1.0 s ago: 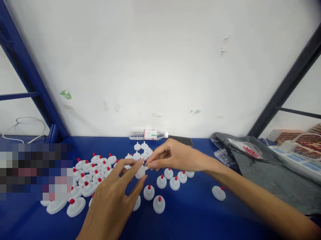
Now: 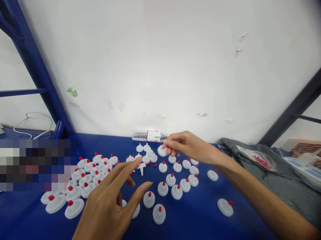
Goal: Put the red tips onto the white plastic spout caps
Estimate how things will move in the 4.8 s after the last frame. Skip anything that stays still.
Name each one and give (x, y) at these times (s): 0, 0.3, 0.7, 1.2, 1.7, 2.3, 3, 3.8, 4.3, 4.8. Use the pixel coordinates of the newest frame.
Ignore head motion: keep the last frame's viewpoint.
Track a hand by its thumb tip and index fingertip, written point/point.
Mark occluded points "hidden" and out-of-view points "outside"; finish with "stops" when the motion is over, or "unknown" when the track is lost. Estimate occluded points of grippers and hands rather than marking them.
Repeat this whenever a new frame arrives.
white plastic spout cap: (162, 151) (180, 149) (180, 155) hidden hidden hidden (183, 163) stops
white plastic spout cap: hidden (154, 160) (154, 160) (154, 160) (138, 166) (113, 174) (123, 176) (139, 172) (162, 163) (163, 168)
small red tip: (165, 146) (182, 147) hidden hidden hidden hidden hidden hidden hidden hidden
left hand: (148, 182)/(142, 157) (143, 178)/(144, 164) (140, 176)/(143, 165) (122, 169)/(125, 164) (133, 172)/(129, 154) (119, 166)/(124, 165) (131, 171)/(129, 155) (134, 171)/(123, 145) (127, 168)/(126, 151) (128, 168)/(129, 156)
right hand: (164, 143)/(163, 153) (179, 143)/(179, 149) (179, 147)/(178, 153) (157, 150)/(156, 147) (142, 159)/(142, 162) (157, 170)/(159, 166) (146, 160)/(144, 157) (136, 160)/(136, 157) (157, 157)/(159, 152) (148, 152)/(148, 155)

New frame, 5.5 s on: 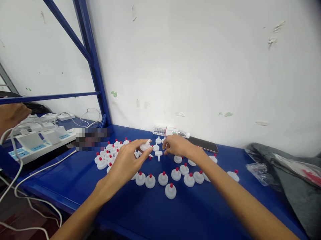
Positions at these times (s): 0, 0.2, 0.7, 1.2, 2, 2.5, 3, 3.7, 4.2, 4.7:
white plastic spout cap: (145, 146) (145, 146) (146, 148) (146, 149) (159, 147) (169, 155) stops
white plastic spout cap: (159, 154) (159, 154) (159, 154) (159, 154) (159, 154) (159, 154) (155, 148) (145, 146) (145, 151) (148, 151)
small red tip: (160, 149) (158, 147) (152, 141) (151, 142) (160, 141) hidden hidden hidden (170, 150) (170, 150)
small red tip: hidden hidden hidden hidden hidden hidden (162, 154) (160, 153) (155, 136) (151, 147)
left hand: (153, 147)/(150, 142) (152, 147)/(150, 142) (154, 150)/(152, 138) (154, 151)/(151, 138) (154, 148)/(150, 133) (149, 145)/(150, 137) (148, 149)/(152, 137) (151, 147)/(149, 140) (152, 153)/(147, 147) (157, 154)/(153, 149)
right hand: (164, 151)/(164, 148) (162, 152)/(162, 148) (152, 145)/(153, 141) (149, 146)/(152, 143) (158, 146)/(160, 143) (167, 157)/(166, 150) (153, 151)/(153, 152) (159, 153)/(160, 151) (156, 138)/(155, 139) (151, 149)/(148, 151)

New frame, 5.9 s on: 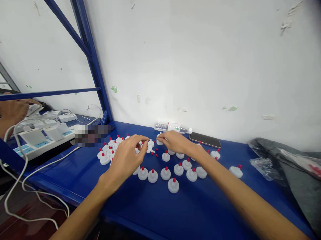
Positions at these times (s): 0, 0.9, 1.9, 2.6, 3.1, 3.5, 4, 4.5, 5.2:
white plastic spout cap: (160, 141) (145, 142) (142, 137) (160, 136) (185, 141) stops
white plastic spout cap: (169, 141) (169, 141) (169, 141) (169, 141) (169, 141) (169, 141) (169, 137) (143, 138) (144, 139)
small red tip: (157, 155) (154, 154) (147, 131) (162, 130) hidden hidden hidden hidden hidden
left hand: (149, 142)/(151, 141) (142, 142)/(149, 135) (141, 138)/(143, 133) (147, 144)/(147, 130) (148, 143)/(151, 135) (148, 143)/(151, 136) (149, 142)/(152, 138) (150, 140)/(145, 130) (150, 141)/(145, 131)
right hand: (159, 139)/(158, 145) (159, 154)/(158, 155) (148, 131)/(146, 130) (161, 130)/(161, 133) (182, 136)/(182, 134) (178, 132)/(178, 132) (169, 134)/(167, 138) (155, 127)/(153, 132) (161, 146)/(156, 148)

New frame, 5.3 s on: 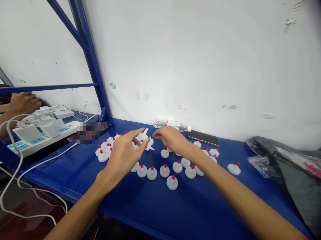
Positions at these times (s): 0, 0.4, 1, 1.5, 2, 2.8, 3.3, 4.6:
white plastic spout cap: (143, 136) (145, 137) (155, 130) (173, 139) (171, 140) stops
white plastic spout cap: (159, 134) (159, 134) (159, 134) (159, 134) (159, 134) (136, 133) (125, 127) (133, 132)
small red tip: (154, 143) (149, 129) (158, 123) (174, 136) (172, 135) stops
left hand: (149, 139)/(145, 128) (151, 139)/(148, 130) (154, 139)/(146, 121) (148, 137)/(147, 124) (146, 136)/(146, 124) (141, 133)/(139, 127) (132, 127)/(129, 123) (139, 132)/(136, 127)
right hand: (159, 137)/(154, 138) (150, 129)/(148, 129) (157, 128)/(156, 126) (174, 137)/(172, 136) (171, 128)/(170, 128) (144, 127)/(145, 131) (148, 150)/(149, 146) (155, 153)/(152, 151)

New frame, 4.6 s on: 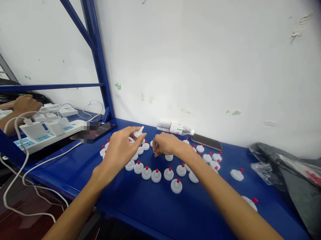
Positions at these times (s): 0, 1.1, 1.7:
white plastic spout cap: (138, 133) (145, 138) (145, 134)
small red tip: (155, 155) (151, 128) (149, 128)
left hand: (146, 134)/(142, 129) (153, 138)/(149, 133) (155, 136)/(147, 121)
right hand: (159, 155)/(156, 153) (149, 130)/(150, 129) (149, 131)/(148, 128)

